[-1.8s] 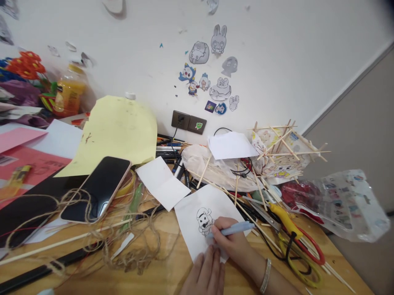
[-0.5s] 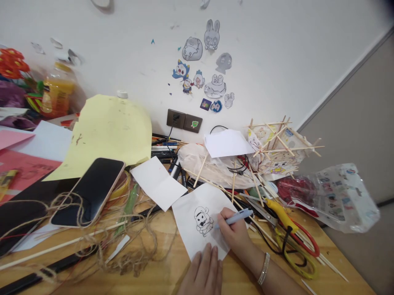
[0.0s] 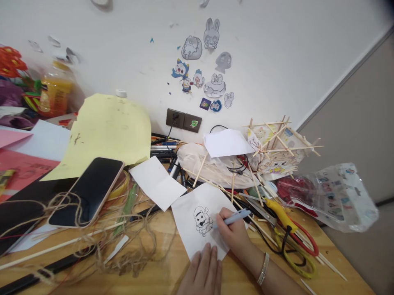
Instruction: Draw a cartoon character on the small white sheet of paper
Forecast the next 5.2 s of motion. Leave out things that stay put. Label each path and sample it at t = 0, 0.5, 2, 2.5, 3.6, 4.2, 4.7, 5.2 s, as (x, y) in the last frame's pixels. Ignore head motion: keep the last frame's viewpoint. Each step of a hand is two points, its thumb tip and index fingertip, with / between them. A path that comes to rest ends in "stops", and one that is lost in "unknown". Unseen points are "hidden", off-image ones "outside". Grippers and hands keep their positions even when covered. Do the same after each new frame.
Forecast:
light blue pen: (232, 219) (227, 227) (229, 222) (231, 219) (227, 228) (227, 229) (230, 225) (228, 225)
right hand: (216, 215)/(225, 226) (208, 223)/(217, 237) (214, 217)/(223, 229) (217, 215)/(225, 226) (209, 225)/(217, 237) (209, 223)/(220, 237) (211, 221)/(220, 233) (211, 221)/(221, 234)

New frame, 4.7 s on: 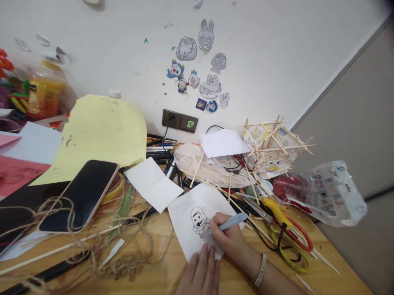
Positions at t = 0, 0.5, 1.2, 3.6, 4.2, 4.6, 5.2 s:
right hand: (208, 221)/(217, 233) (209, 221)/(218, 234) (212, 217)/(221, 229) (205, 224)/(218, 239) (206, 226)/(218, 241) (207, 225)/(219, 240) (208, 222)/(221, 236)

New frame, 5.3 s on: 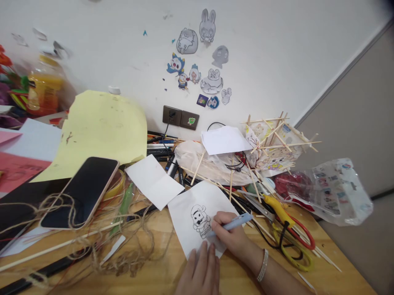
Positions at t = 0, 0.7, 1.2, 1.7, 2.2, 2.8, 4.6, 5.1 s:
light blue pen: (229, 226) (229, 224) (230, 224) (230, 222) (231, 222) (233, 219) (231, 222) (229, 227)
left hand: (214, 276)/(217, 256) (220, 277)/(218, 257) (221, 277)/(218, 257) (223, 281)/(218, 257) (222, 279)/(218, 257) (220, 275)/(217, 258) unknown
right hand: (210, 220)/(222, 233) (212, 219)/(222, 230) (213, 220)/(222, 231) (214, 219)/(223, 231) (213, 219)/(224, 230) (217, 217)/(226, 226) (212, 214)/(210, 224) (207, 220)/(211, 236)

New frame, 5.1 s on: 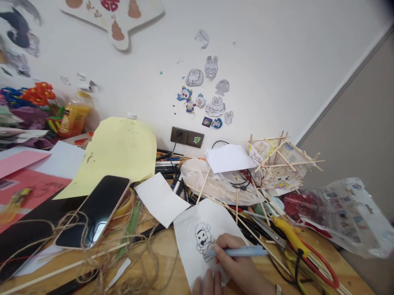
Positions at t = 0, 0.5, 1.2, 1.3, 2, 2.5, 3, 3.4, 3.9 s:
light blue pen: (237, 252) (236, 254) (236, 254) (236, 254) (236, 253) (235, 252) (242, 242) (239, 246) (239, 245)
right hand: (213, 244)/(219, 263) (214, 248)/(225, 264) (212, 246)/(227, 263) (212, 246)/(227, 263) (214, 246)/(228, 262) (214, 245)/(227, 261) (221, 239)/(232, 254) (218, 241)/(231, 257) (218, 243)/(231, 257)

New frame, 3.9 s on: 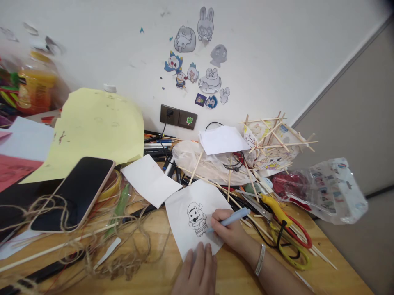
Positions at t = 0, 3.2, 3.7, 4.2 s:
right hand: (209, 220)/(221, 231) (205, 224)/(216, 237) (211, 217)/(221, 228) (209, 219)/(221, 230)

